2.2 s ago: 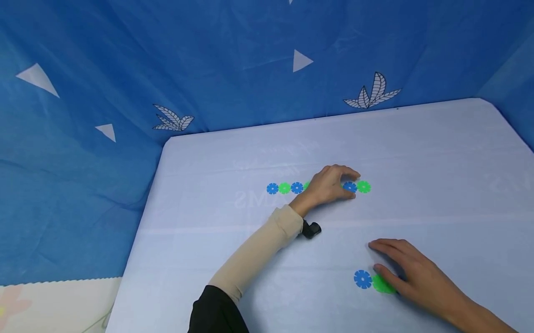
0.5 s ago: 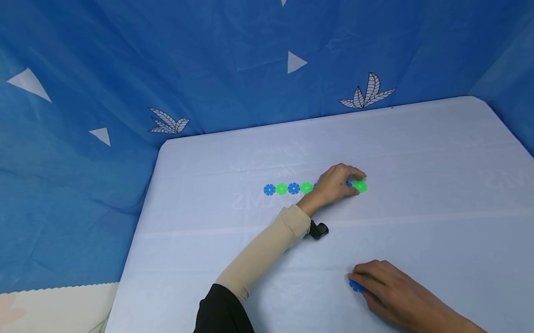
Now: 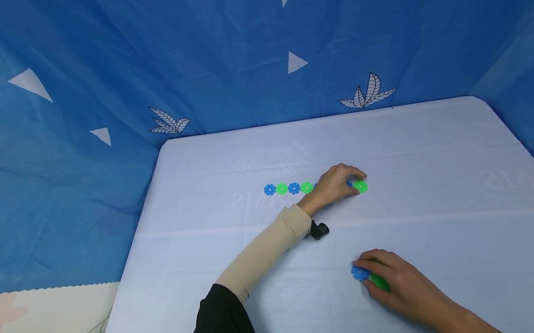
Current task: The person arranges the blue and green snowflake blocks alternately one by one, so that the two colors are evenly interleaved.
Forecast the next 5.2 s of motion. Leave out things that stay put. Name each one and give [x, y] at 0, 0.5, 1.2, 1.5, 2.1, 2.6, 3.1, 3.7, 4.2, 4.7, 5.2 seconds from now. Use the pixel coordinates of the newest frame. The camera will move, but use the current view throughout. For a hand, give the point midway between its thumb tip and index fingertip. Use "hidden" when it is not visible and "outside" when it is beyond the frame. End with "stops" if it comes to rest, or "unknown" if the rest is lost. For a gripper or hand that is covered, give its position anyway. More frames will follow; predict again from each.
blue snowflake block: [360, 273] [363, 265] [374, 243] [376, 232] [380, 211] [379, 198] [378, 189] [375, 185] stops
right hand: [357, 278] [364, 269] [377, 247] [378, 236] [381, 214] [380, 200] [380, 190] [379, 186] [378, 186] [379, 186] [386, 208]

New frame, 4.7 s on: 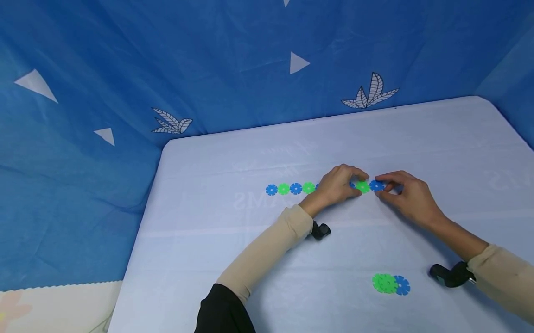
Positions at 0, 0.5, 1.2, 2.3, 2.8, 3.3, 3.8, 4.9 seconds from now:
green snowflake block: [389, 284] [389, 284] [389, 284] [388, 281] [391, 272] [395, 253] [399, 233] [395, 202]
left hand: [367, 187] [369, 187] [381, 186] stops
right hand: [381, 187] [389, 209] [391, 272] [386, 287] [392, 278] [396, 258] [402, 239] [395, 206]

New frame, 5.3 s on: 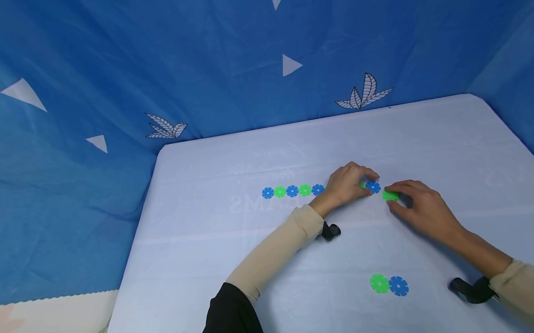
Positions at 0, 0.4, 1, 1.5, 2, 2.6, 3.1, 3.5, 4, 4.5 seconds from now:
green snowflake block: [390, 196] [390, 190] stops
right hand: [391, 199] [391, 192] [390, 189] [390, 188] [402, 200] [407, 233] [403, 273] [396, 288] [397, 292] [399, 294]

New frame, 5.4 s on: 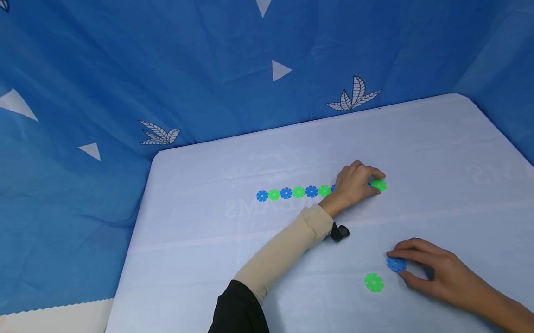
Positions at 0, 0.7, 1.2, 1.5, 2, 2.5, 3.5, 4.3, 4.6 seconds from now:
blue snowflake block: [396, 264] [394, 235] [394, 218] [396, 211] [396, 198] [395, 189] [395, 183] stops
right hand: [399, 269] [395, 240] [396, 222] [398, 214] [399, 201] [398, 191] [398, 183] [387, 224] [378, 282]

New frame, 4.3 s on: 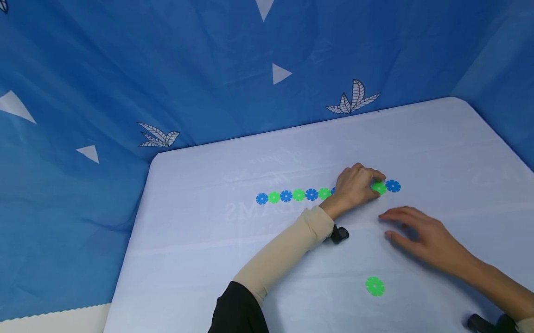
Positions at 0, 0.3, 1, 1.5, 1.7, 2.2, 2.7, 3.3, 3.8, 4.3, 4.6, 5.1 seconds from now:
green snowflake block: [375, 287] [375, 287] [374, 292] [373, 297] [375, 300] [379, 291] [386, 279] [396, 255] [403, 236] [411, 212] [411, 207] [410, 199]
left hand: [386, 187] [390, 186] [401, 184] stops
right hand: [387, 227] [379, 286] [373, 301] [374, 305] [374, 307] [378, 300] [386, 284] [397, 261] [405, 240] [415, 217] [416, 212] [414, 202]

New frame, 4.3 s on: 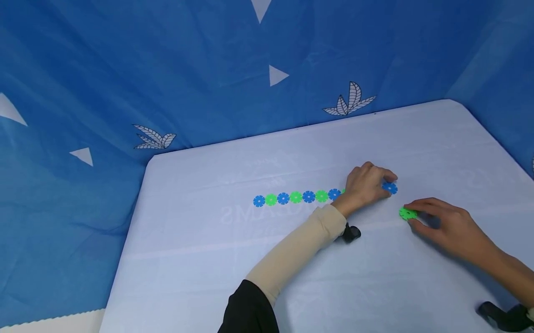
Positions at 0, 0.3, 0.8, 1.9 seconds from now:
green snowflake block: [408, 214] [408, 208] [407, 200] [404, 185]
right hand: [413, 219] [413, 213] [411, 204] [410, 189]

